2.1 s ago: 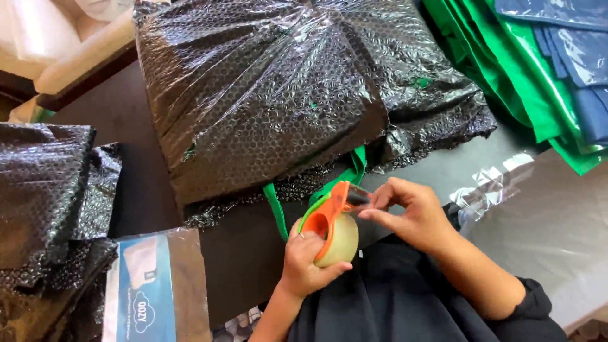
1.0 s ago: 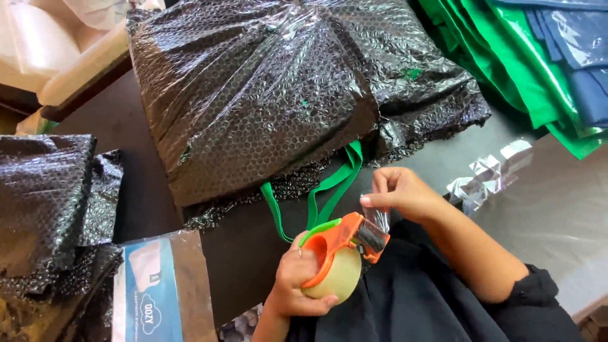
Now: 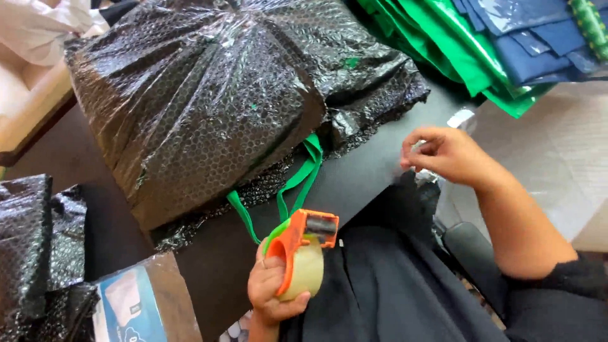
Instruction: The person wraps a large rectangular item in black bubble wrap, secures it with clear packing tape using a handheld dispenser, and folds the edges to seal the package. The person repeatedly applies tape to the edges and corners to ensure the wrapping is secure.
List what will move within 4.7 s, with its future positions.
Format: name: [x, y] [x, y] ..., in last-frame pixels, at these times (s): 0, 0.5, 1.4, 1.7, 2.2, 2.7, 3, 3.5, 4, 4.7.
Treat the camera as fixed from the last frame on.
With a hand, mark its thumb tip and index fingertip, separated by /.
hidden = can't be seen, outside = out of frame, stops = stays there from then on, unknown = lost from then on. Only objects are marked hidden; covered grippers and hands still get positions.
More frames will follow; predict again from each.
orange tape dispenser with tape roll: [298, 258] [307, 253] [296, 227] [296, 225] [292, 232] [290, 247] [288, 250] [290, 263] [284, 285] [286, 263]
clear tape strip: [404, 174] [396, 187] [374, 184] stops
clear tape strip: hidden hidden hidden hidden hidden [299, 185] [301, 188] [311, 205] [325, 221] [373, 205]
left hand: [307, 290]/[283, 291] [317, 285]/[292, 284] [316, 260]/[300, 249] [312, 257]/[296, 253] [304, 267]/[294, 251] [299, 296]/[284, 278] [291, 288]/[278, 281] [287, 300]/[272, 293] [276, 302]/[260, 271] [280, 301]/[277, 288]
right hand: [403, 163]/[405, 160] [396, 180]/[392, 171] [300, 198]/[305, 190] [302, 195]/[308, 193] [301, 209]/[310, 207] [311, 171]/[324, 162] [309, 169]/[320, 164] [303, 194]/[322, 183] [323, 211]/[338, 205] [370, 194]/[366, 191]

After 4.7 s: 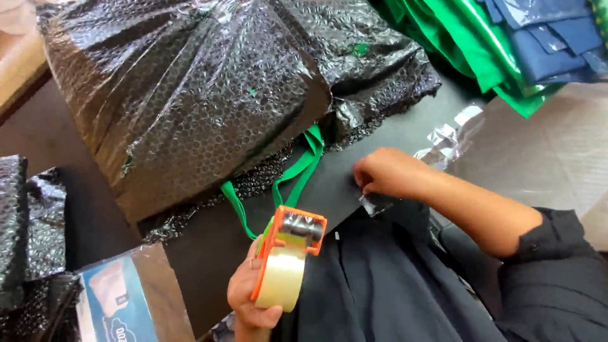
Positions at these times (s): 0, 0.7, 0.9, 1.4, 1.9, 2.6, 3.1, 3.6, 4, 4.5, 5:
orange tape dispenser with tape roll: [285, 263] [295, 226] [299, 228] [300, 227] [299, 236] [303, 263] [308, 259] [130, 292] [94, 324] [90, 335] [90, 335]
large black bubble-wrapped package: [228, 85] [228, 85] [228, 85] [228, 85] [228, 85] [228, 85] [228, 85] [228, 85] [228, 85] [228, 85] [223, 69]
green tote bag with loop handles: [283, 181] [283, 181] [283, 181] [283, 181] [283, 181] [283, 181] [283, 181] [283, 181] [283, 181] [283, 181] [281, 197]
clear tape strip: hidden hidden hidden hidden hidden [335, 201] [338, 204] [353, 234] [346, 222] stops
left hand: [279, 303]/[274, 288] [316, 267]/[304, 238] [321, 264]/[301, 256] [321, 264]/[293, 260] [321, 281]/[299, 266] [309, 308]/[284, 292] [328, 298]/[305, 287] [185, 311]/[109, 271] [129, 310]/[118, 333] [143, 251]/[120, 259] [244, 148]/[244, 149]
right hand: [371, 191]/[367, 187] [308, 198]/[307, 172] [307, 195]/[311, 186] [319, 198]/[322, 195] [324, 216]/[340, 215] [325, 192]/[346, 185] [326, 196]/[352, 191] [345, 230]/[352, 216] [340, 219]/[345, 198] [319, 194]/[296, 178] [304, 185]/[296, 186]

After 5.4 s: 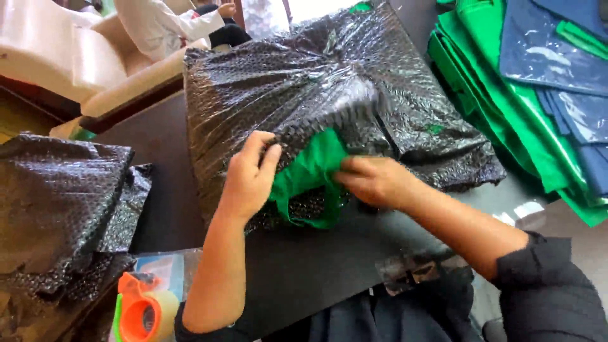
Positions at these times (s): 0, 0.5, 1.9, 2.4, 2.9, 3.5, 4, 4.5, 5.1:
large black bubble-wrapped package: [323, 119] [329, 109] [329, 113] [334, 117] [334, 114] [337, 115] [331, 115] [329, 116] [320, 114]
green tote bag with loop handles: [312, 173] [313, 167] [350, 160] [350, 160] [350, 160] hidden hidden hidden hidden
left hand: [274, 151]/[277, 149] [273, 161]/[276, 157] [294, 181]/[298, 179] [299, 184]/[297, 168] [330, 198]/[322, 196] [339, 205]/[334, 208] [330, 187]/[331, 192] [339, 224]/[333, 191] [327, 190]/[323, 189]
right hand: [348, 183]/[339, 178] [332, 138]/[330, 126] [389, 166]/[384, 139] [396, 148]/[394, 144] [365, 185]/[359, 165] [360, 188]/[358, 167] [359, 181]/[350, 182] [377, 179]/[369, 172] [368, 183]/[366, 177]

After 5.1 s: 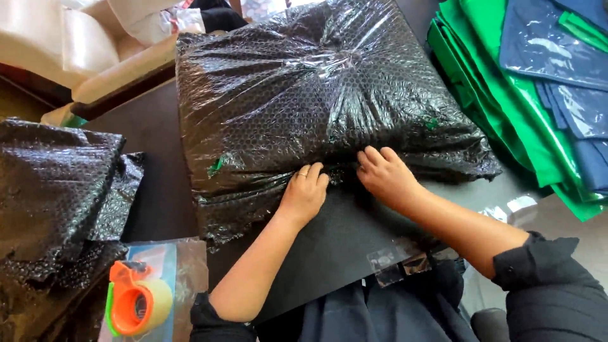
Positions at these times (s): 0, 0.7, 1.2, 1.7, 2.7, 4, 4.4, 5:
large black bubble-wrapped package: [318, 105] [319, 98] [317, 92] [321, 95] [322, 97] [322, 98] [321, 98] [326, 99]
left hand: [324, 183]/[320, 182] [316, 170]/[318, 176] [312, 153]/[313, 158] [312, 157]/[309, 153] [311, 157]/[307, 151] [271, 168]/[269, 163] [309, 182]/[307, 169] [324, 172]/[312, 147]
right hand: [366, 176]/[364, 170] [351, 143]/[350, 133] [349, 146]/[353, 123] [347, 140]/[356, 135] [322, 161]/[326, 153] [326, 153]/[303, 155] [326, 154]/[306, 153] [398, 146]/[394, 129]

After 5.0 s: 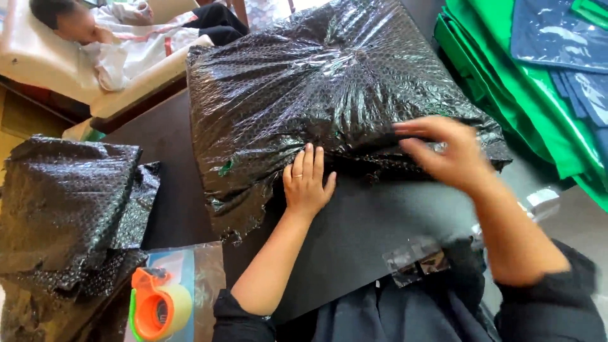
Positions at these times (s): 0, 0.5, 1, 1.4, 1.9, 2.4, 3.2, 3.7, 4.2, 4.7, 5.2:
large black bubble-wrapped package: [333, 100] [333, 97] [325, 98] [323, 96] [326, 98] [323, 100] [322, 97] [319, 98] [321, 100] [320, 99] [325, 95]
clear tape strip: [543, 200] [543, 200] [543, 200] [548, 201] [401, 195] [320, 138] [318, 130] [318, 130] [318, 130] [318, 130] hidden
left hand: [334, 172]/[320, 148] [332, 171]/[321, 149] [330, 170]/[320, 150] [329, 170]/[321, 149] [320, 165]/[318, 150] [318, 163]/[321, 156] [319, 165]/[319, 159] [322, 166]/[313, 159] [325, 159]/[313, 159] [325, 157]/[311, 160] [254, 155]/[243, 150]
right hand: [407, 142]/[402, 125] outside [566, 218]/[528, 212] [559, 210]/[562, 211] [401, 200]/[407, 187] [328, 165]/[337, 163] [344, 175]/[344, 171] [323, 147]/[331, 152] [325, 152]/[326, 138] [325, 154]/[320, 154] [328, 152]/[323, 146]

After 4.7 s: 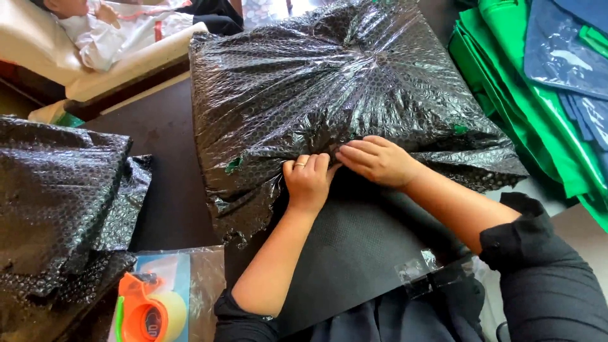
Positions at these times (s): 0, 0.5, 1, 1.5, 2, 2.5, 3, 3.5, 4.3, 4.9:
large black bubble-wrapped package: [342, 103] [349, 98] [361, 103] [376, 109] [376, 102] [376, 100] [374, 102] [374, 99] [371, 99] [369, 101]
left hand: [340, 162]/[325, 165] [272, 157]/[261, 150] [249, 200]/[231, 197] [285, 265]/[273, 257] [285, 265]/[279, 257] [299, 260]/[290, 254] [313, 244]/[308, 227] [302, 219]/[307, 209] [298, 217]/[300, 216] [294, 210]/[284, 212]
right hand: [345, 160]/[340, 159] [343, 158]/[338, 151] [371, 182]/[361, 170] [331, 225]/[316, 223] [337, 228]/[315, 217] [326, 224]/[306, 213] [339, 230]/[345, 230] [319, 219]/[322, 217] [312, 201]/[303, 195] [314, 204]/[306, 194]

